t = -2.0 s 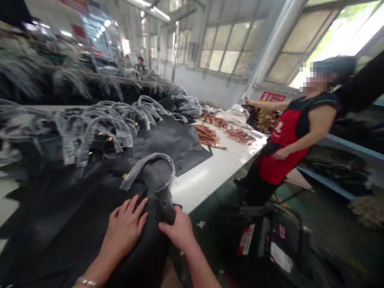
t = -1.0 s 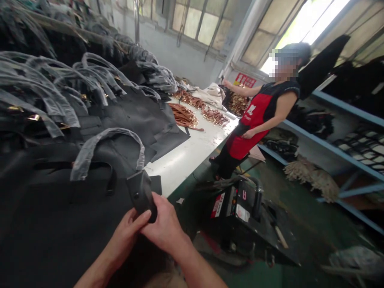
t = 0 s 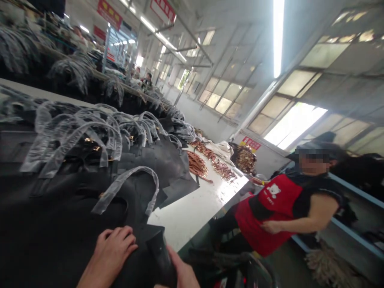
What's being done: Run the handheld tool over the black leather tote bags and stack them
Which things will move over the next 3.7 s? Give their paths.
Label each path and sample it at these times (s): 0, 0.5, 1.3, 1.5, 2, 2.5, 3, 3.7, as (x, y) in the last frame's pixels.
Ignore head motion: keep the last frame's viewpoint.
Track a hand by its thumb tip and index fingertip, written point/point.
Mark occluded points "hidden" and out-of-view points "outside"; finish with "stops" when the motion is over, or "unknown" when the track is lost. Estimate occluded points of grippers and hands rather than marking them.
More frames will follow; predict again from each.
black handheld tool with hose: (162, 254) (155, 271) (140, 239) (148, 243) (122, 262) (112, 248) (120, 281) (117, 267)
black leather tote bag: (102, 256) outside outside outside outside outside outside outside
left hand: (132, 245)/(133, 246) (115, 254)/(119, 239) (110, 270)/(118, 242) (76, 275)/(88, 251) outside/(64, 266) outside/(61, 266) outside/(71, 283) outside
right hand: outside/(159, 247) outside/(155, 258) (138, 256)/(145, 230) (139, 260)/(146, 233) (109, 274)/(112, 256) (103, 274)/(118, 236) outside/(117, 272) (105, 287)/(116, 253)

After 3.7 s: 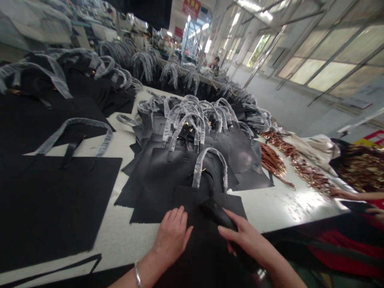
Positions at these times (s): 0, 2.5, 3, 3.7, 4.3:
black handheld tool with hose: (220, 217) hidden (225, 208) (226, 194) (220, 182)
black leather tote bag: (201, 240) (131, 229) (45, 209) (72, 192) (72, 192)
black leather tote bag: (162, 180) (162, 180) (162, 180) (172, 207) (174, 203)
left hand: (189, 224)/(188, 215) (116, 187)/(129, 167) (92, 150)/(86, 141) (197, 187)/(201, 173) (197, 191)/(201, 177)

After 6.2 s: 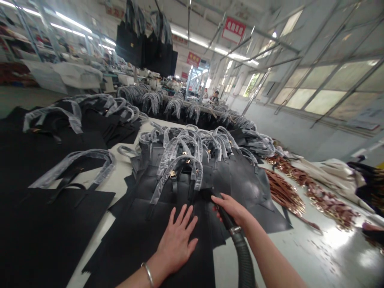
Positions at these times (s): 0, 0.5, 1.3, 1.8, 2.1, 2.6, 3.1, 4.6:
black handheld tool with hose: (216, 202) (217, 193) (217, 179) (217, 236) (213, 229) (200, 259) (173, 269) (176, 270)
black leather tote bag: (162, 248) (162, 240) (165, 234) (164, 264) (169, 275) outside outside outside
left hand: (196, 239)/(200, 218) (194, 239)/(200, 217) (192, 239)/(199, 216) (197, 241)/(191, 219) (200, 260)/(195, 235) outside/(209, 280) outside (159, 226)/(160, 231)
right hand: (212, 196)/(214, 200) (211, 189)/(213, 192) (210, 173)/(212, 175) (214, 240)/(212, 228) (207, 229)/(206, 222) (196, 272)/(194, 250) outside/(172, 257) (168, 287)/(174, 248)

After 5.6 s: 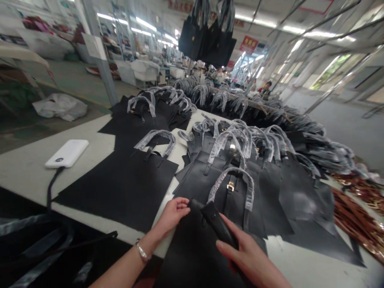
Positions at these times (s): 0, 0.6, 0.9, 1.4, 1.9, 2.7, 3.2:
black handheld tool with hose: (218, 224) (205, 219) (213, 215) (220, 212) (218, 241) (234, 238) (235, 234)
black leather tote bag: (207, 256) (206, 257) (206, 258) (209, 257) (210, 274) (219, 247) (220, 238)
left hand: (191, 211)/(190, 204) (192, 210)/(195, 205) (190, 210)/(192, 202) (188, 217)/(197, 214) (191, 229)/(198, 227) (237, 195)/(235, 197) (228, 218)/(230, 212)
right hand: (221, 243)/(219, 216) (204, 225)/(205, 205) (210, 223)/(211, 204) (216, 221)/(218, 203) (219, 257)/(218, 230) (236, 259)/(239, 232) (234, 258)/(239, 230)

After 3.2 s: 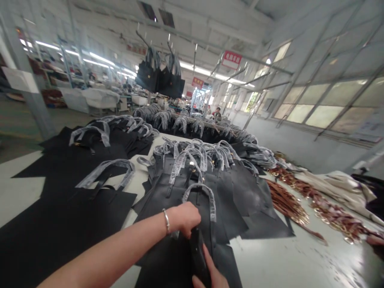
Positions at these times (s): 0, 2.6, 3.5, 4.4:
black handheld tool with hose: (199, 252) hidden outside (205, 276)
black leather tote bag: (183, 264) (50, 248) stops
black leather tote bag: (168, 200) (179, 244) outside outside
left hand: (188, 236)/(188, 228) (168, 240)/(173, 238) (185, 243)/(189, 237) (174, 281)/(180, 262)

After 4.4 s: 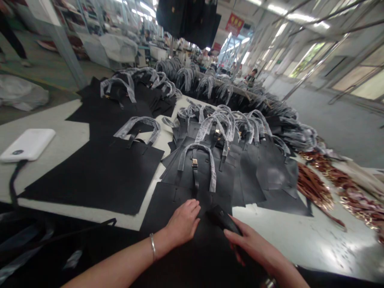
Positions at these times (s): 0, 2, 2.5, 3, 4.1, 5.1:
black handheld tool with hose: (226, 223) (190, 177) (204, 190) (218, 202) hidden hidden
black leather tote bag: (183, 236) (182, 219) (180, 209) (178, 218) (180, 214) (119, 166)
left hand: (198, 219)/(202, 209) (186, 231)/(185, 231) (196, 167)/(197, 168) (184, 180)/(185, 176) (174, 180)/(174, 177) (150, 127)/(143, 116)
right hand: (223, 229)/(220, 213) (184, 185)/(190, 171) unknown

